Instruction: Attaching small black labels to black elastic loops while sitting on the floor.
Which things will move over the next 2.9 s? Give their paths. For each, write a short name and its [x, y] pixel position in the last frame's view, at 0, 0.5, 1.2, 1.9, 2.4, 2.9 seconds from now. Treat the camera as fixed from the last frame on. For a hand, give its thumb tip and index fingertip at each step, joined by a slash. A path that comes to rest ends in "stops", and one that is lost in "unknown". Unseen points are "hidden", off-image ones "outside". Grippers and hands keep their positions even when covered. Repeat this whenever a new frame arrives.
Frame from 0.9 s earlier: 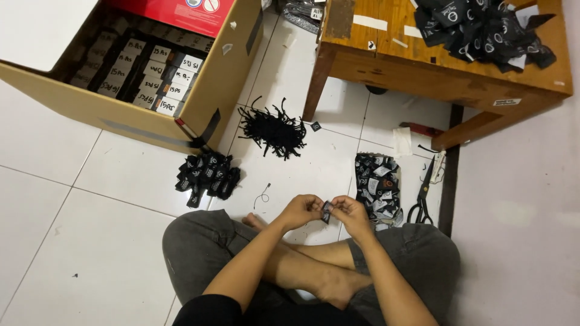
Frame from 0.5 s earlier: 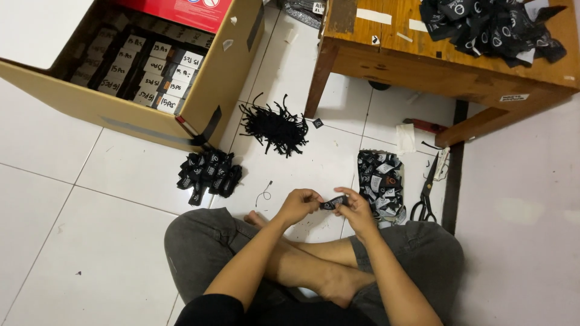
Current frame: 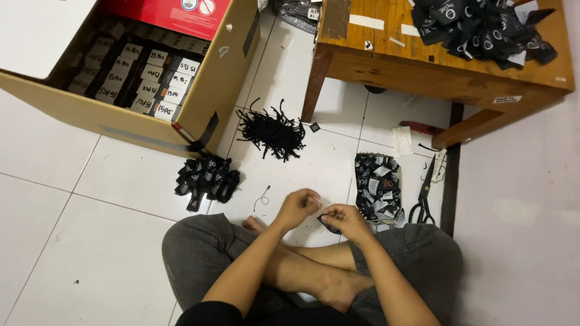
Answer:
black elastic loop with printed label: [329, 224] [323, 214] [314, 204] [323, 206] stops
small black label: hidden hidden [383, 174] [326, 198] [330, 197] [324, 195]
left hand: [316, 207]/[318, 199] [322, 193]/[331, 197] [318, 198]/[319, 196] [325, 198]/[322, 196] stops
right hand: [321, 220]/[322, 215] [324, 207]/[323, 201] [373, 178]/[382, 167] [325, 204]/[330, 202] [326, 201]/[331, 202] [328, 199]/[329, 197]

